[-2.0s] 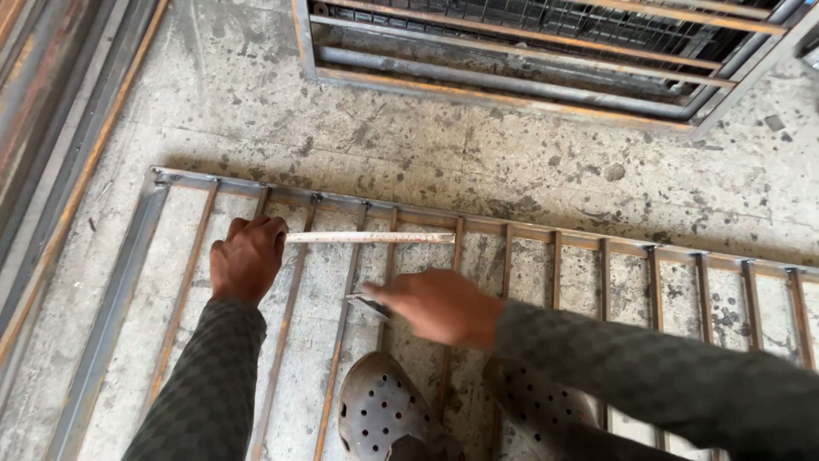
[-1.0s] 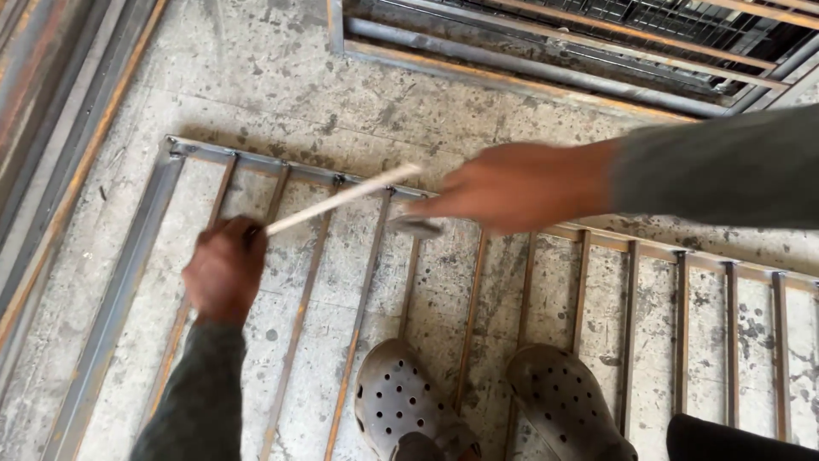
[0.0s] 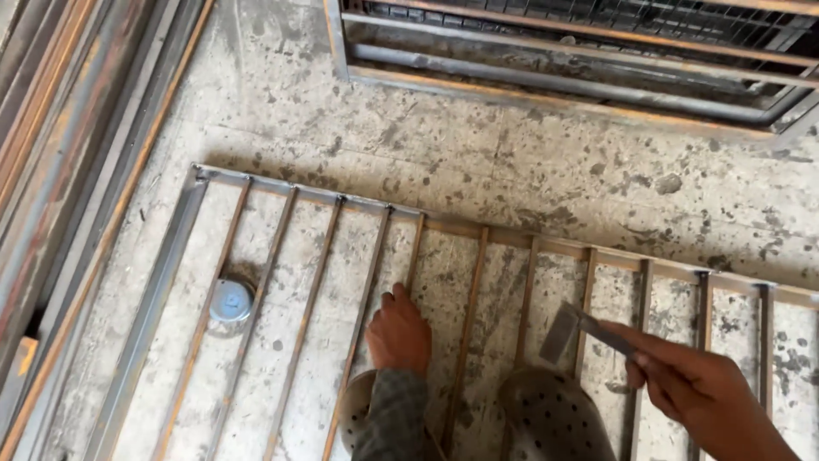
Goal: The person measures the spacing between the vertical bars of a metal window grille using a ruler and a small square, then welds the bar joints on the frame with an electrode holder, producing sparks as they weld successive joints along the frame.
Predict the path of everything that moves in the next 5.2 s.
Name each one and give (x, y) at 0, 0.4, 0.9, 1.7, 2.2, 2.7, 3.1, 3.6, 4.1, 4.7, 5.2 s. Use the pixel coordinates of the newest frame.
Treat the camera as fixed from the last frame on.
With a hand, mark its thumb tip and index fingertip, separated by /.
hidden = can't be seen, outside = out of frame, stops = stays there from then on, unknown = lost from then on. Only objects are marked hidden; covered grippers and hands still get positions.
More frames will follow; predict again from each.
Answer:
blue tape measure with white blade: (230, 301) (230, 301) (230, 301) (230, 301) (251, 286) (242, 270) (638, 335) (636, 350) (478, 252) (469, 228) (472, 231)
small steel try square: (578, 325) (585, 319) (601, 305) (653, 302) outside (778, 219) (800, 238) stops
rusty square steel bar: (401, 330) (437, 341) (436, 337) (412, 355) (434, 325) stops
left hand: (408, 304)/(399, 295) (443, 316)/(437, 303) (448, 326)/(436, 302) (444, 265)/(437, 267) (261, 293)/(223, 274) (224, 238)/(235, 242) (623, 388)/(627, 310) (617, 372)/(613, 298) (457, 256)/(445, 250) (447, 230)/(432, 225) (449, 227)/(437, 229)
right hand: (645, 366)/(621, 335) (655, 356)/(633, 319) (661, 341)/(643, 310) (657, 355)/(641, 344) outside outside (639, 339)/(618, 312) (623, 374)/(611, 350) (730, 358)/(746, 348) (678, 381)/(678, 378) (592, 379)/(583, 357)

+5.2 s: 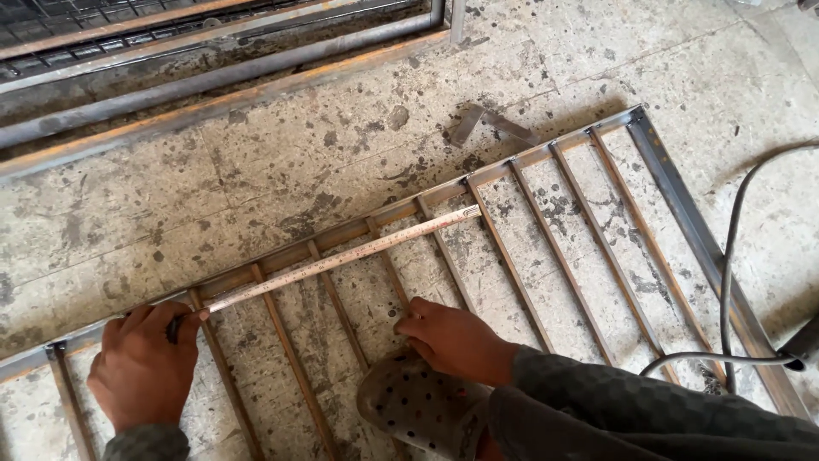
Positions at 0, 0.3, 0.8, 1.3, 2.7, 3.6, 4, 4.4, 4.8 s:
blue tape measure with white blade: (182, 325) (146, 339) (99, 379) (93, 383) (8, 441) outside outside outside outside
left hand: (191, 310)/(182, 320) (173, 324)/(157, 330) (125, 364)/(105, 381) (125, 367)/(106, 374) (44, 417)/(33, 430) outside outside outside outside
right hand: (412, 345)/(397, 330) (424, 341)/(407, 325) (423, 342)/(408, 331) (427, 339)/(409, 328) (361, 423)/(366, 385) (354, 454)/(300, 443) (347, 436)/(296, 434) (353, 440)/(298, 437) (394, 442)/(347, 422)

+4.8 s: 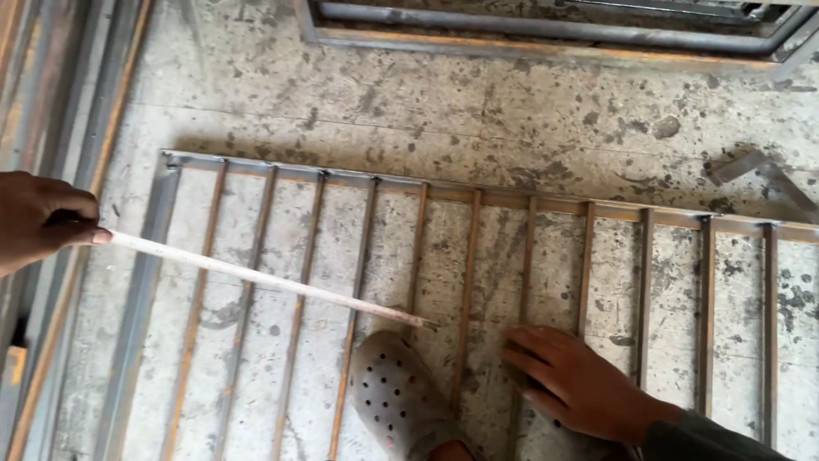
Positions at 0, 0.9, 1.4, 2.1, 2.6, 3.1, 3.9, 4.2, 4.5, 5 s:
blue tape measure with white blade: (70, 224) (188, 223) (215, 233) (217, 234) (141, 249) (161, 232) (177, 232) (178, 232) (175, 232) (223, 234)
left hand: (112, 243)/(91, 243) (200, 216)/(198, 222) (232, 231)/(232, 229) (233, 232)/(234, 229) (156, 247)/(156, 245) (167, 229)/(170, 230) (182, 228)/(186, 228) (180, 227)/(187, 226) (182, 231)/(187, 230) (233, 233)/(239, 231)
right hand: (529, 396)/(499, 352) (450, 392)/(435, 384) (403, 319)/(405, 321) (401, 324)/(397, 322) (397, 324)/(389, 320) (404, 324)/(390, 322) (406, 325)/(395, 321) (407, 325)/(396, 322) (411, 329)/(395, 326) (496, 296)/(475, 295)

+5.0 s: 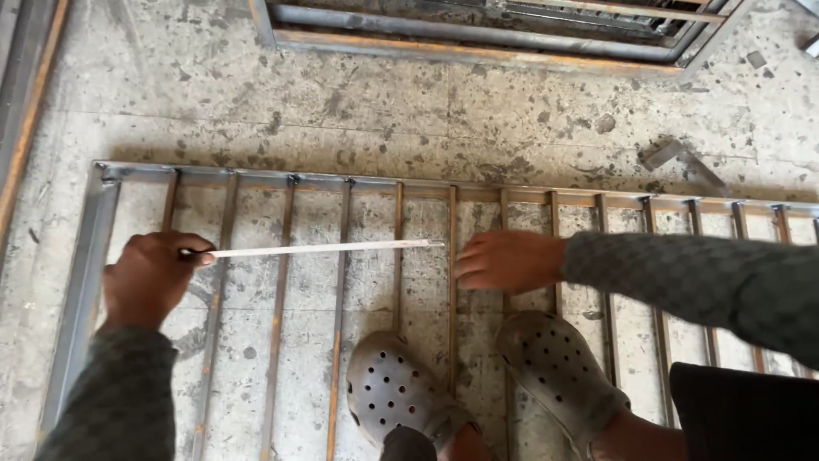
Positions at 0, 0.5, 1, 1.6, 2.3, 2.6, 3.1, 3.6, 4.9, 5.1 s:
blue tape measure with white blade: (189, 255) (206, 250) (174, 248) (137, 254) (141, 227) (142, 227) (146, 219) (145, 229) (144, 238) (127, 247)
left hand: (201, 252)/(207, 251) (223, 249)/(222, 246) (191, 244)/(190, 242) (153, 249)/(155, 247) (147, 220)/(151, 221) (145, 219)/(153, 221) (148, 213)/(156, 218) (157, 225)/(161, 225) (151, 236)/(157, 236) (143, 246)/(145, 242)
right hand: (480, 284)/(461, 286) (455, 317)/(461, 307) (453, 314)/(455, 308) (403, 321)/(380, 318) (394, 327)/(386, 325) (393, 328)/(388, 325) (393, 328)/(387, 325) (395, 327)/(387, 323) (400, 326)/(392, 324) (427, 324)/(407, 310)

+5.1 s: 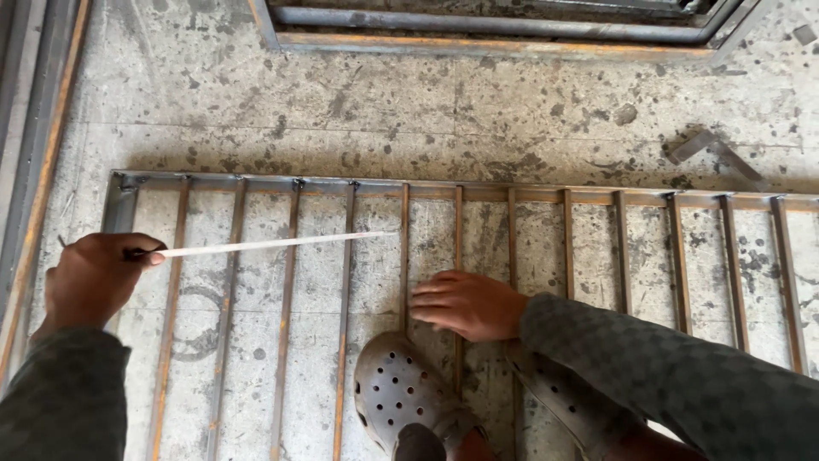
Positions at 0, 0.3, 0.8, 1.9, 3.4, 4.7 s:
blue tape measure with white blade: (138, 256) (158, 253) (217, 248) (220, 253) (227, 250) (231, 234)
left hand: (153, 255)/(155, 250) (177, 255)/(180, 250) (236, 248)/(232, 251) (228, 249)/(232, 252) (236, 246)/(236, 246) (238, 232)/(238, 229)
right hand: (435, 330)/(414, 316) (451, 352)/(432, 327) (451, 352)/(459, 350) (448, 353)/(460, 351) (449, 352)/(467, 346) (452, 357)/(467, 356)

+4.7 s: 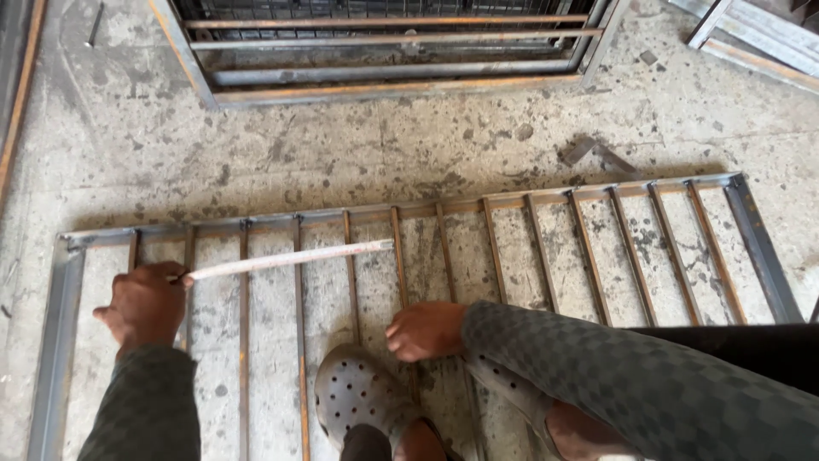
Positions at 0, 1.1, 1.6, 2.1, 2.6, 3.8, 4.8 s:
blue tape measure with white blade: (177, 279) (240, 265) (235, 264) (235, 265) (232, 267) (299, 246) (324, 253)
left hand: (184, 276)/(183, 274) (240, 260)/(246, 259) (235, 263)/(240, 258) (238, 262)/(241, 262) (247, 263)/(245, 263) (312, 244)/(308, 243) (338, 280)/(324, 222)
right hand: (400, 356)/(416, 355) (473, 292)/(446, 286) (450, 296)/(441, 296) (448, 298)/(442, 296) (466, 292)/(448, 287) (501, 279)/(495, 274) (517, 287)/(509, 285)

